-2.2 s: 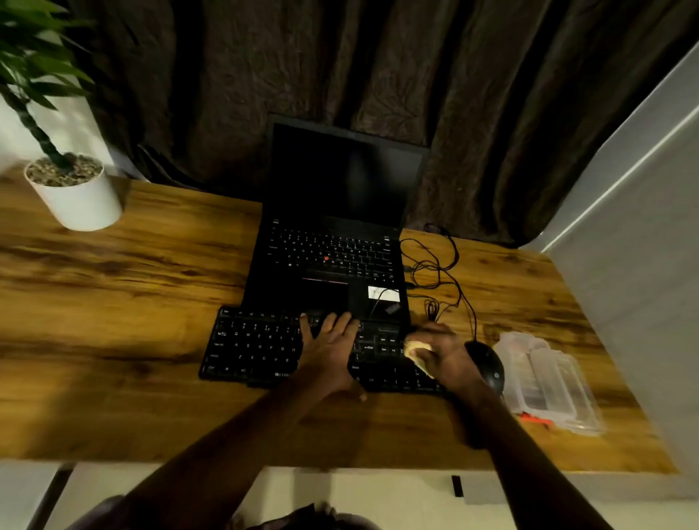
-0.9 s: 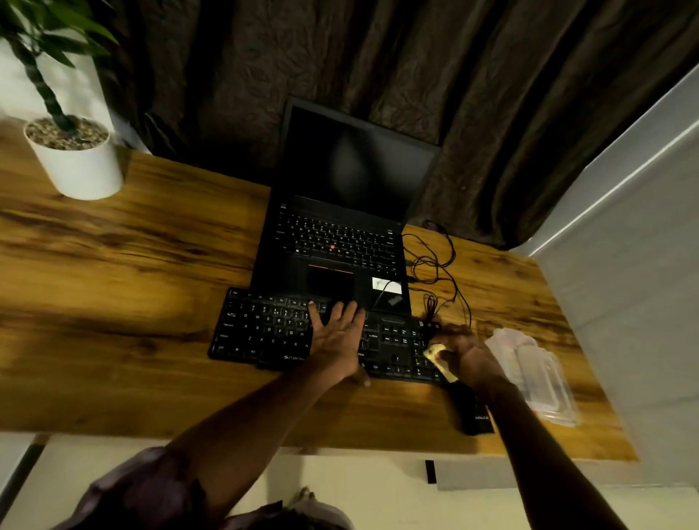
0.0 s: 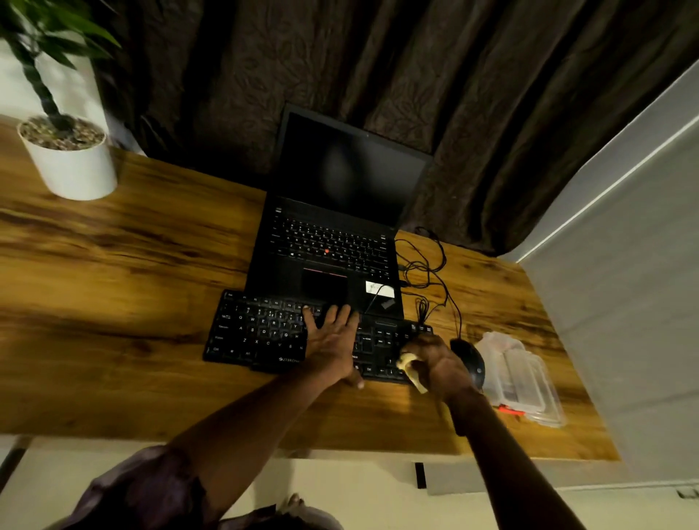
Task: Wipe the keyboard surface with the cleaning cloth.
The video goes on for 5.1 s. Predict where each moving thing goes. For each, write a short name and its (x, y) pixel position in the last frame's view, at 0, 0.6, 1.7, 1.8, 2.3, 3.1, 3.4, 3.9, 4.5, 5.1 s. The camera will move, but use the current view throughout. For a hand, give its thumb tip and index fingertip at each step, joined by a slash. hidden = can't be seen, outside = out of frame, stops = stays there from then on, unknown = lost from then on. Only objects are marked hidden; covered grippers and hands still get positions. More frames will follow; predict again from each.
yellow cleaning cloth: (410, 369) (423, 372) (406, 376) (396, 372) (430, 385) (408, 380) (431, 378) (388, 378) (390, 363) (387, 345)
right hand: (410, 370)/(401, 353) (422, 369)/(415, 352) (407, 373)/(402, 357) (395, 373)/(389, 355) (431, 380)/(429, 366) (406, 378)/(400, 359) (428, 373)/(433, 363) (388, 373)/(377, 357) (385, 358)/(381, 343) (385, 338)/(384, 325)

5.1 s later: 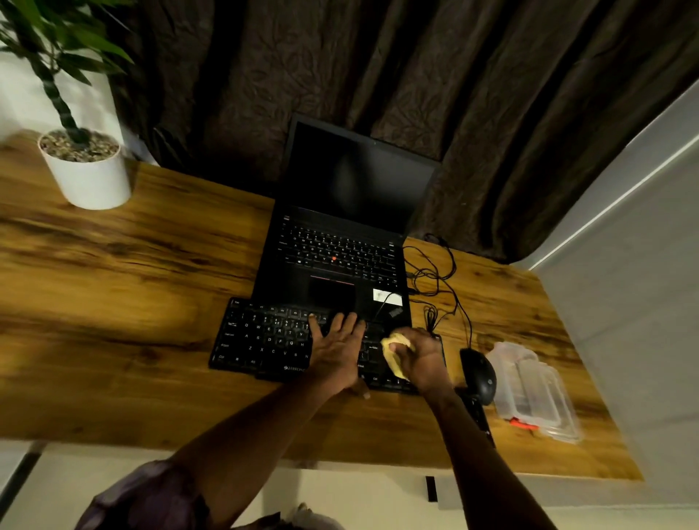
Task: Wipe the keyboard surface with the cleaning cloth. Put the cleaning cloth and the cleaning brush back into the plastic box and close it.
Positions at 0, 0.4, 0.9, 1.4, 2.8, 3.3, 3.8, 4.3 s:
yellow cleaning cloth: (394, 354) (429, 363) (446, 358) (450, 360) (567, 396) (557, 393) (540, 397) (537, 400)
left hand: (368, 395)/(360, 315) (368, 396)/(360, 315) (369, 396)/(360, 314) (399, 382)/(384, 317) (547, 378)/(533, 370) (526, 366)/(522, 362) (517, 378)/(520, 383) (507, 394)/(520, 397)
right hand: (392, 347)/(392, 333) (427, 357)/(428, 346) (447, 352)/(451, 341) (453, 350)/(456, 340) (547, 389)/(549, 371) (536, 378)/(550, 373) (521, 382)/(524, 370) (526, 387)/(526, 372)

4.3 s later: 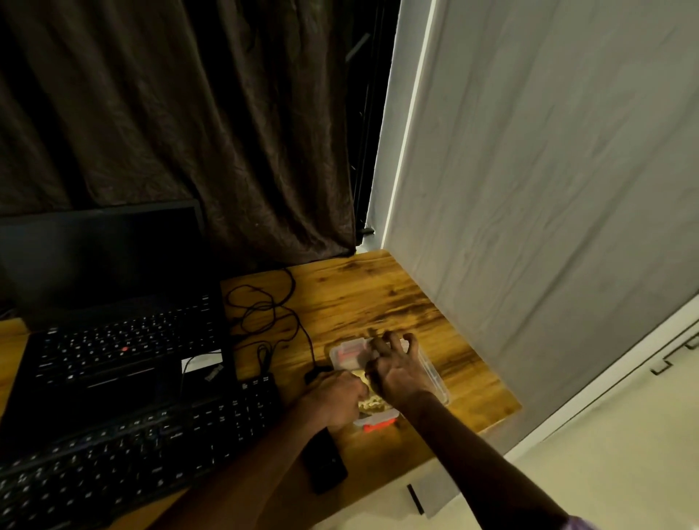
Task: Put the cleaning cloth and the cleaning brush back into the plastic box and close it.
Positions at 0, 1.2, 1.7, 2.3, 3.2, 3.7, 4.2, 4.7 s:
yellow cleaning cloth: (369, 396) (379, 382) stops
black cleaning brush: (323, 462) (315, 443) (357, 387) stops
clear plastic lid: (431, 377) (431, 377) (431, 377) (411, 372) (368, 367) (364, 374) (370, 381) (370, 383)
left hand: (349, 401)/(369, 396) (287, 390)/(310, 376) (333, 400)/(349, 361) (337, 396)/(350, 364) (341, 402)/(342, 351) (328, 378)/(337, 353) (351, 369)/(338, 332) (346, 368)/(338, 334)
right hand: (377, 379)/(375, 362) (309, 458)/(304, 420) (350, 390)/(353, 363) (414, 394)/(442, 373) (345, 412)/(357, 376) (342, 426)/(346, 390) (392, 404)/(405, 380) (393, 407)/(406, 396)

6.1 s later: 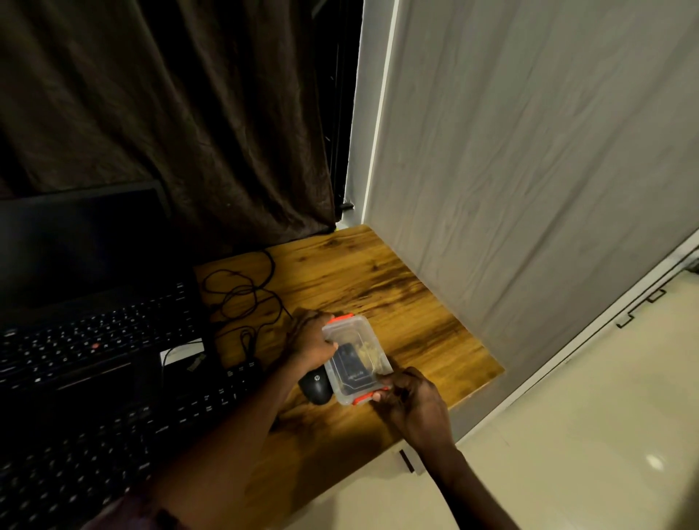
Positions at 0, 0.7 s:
left hand: (335, 340)/(329, 312) (295, 347)/(281, 321)
right hand: (376, 396)/(375, 378) (369, 359)/(365, 353)

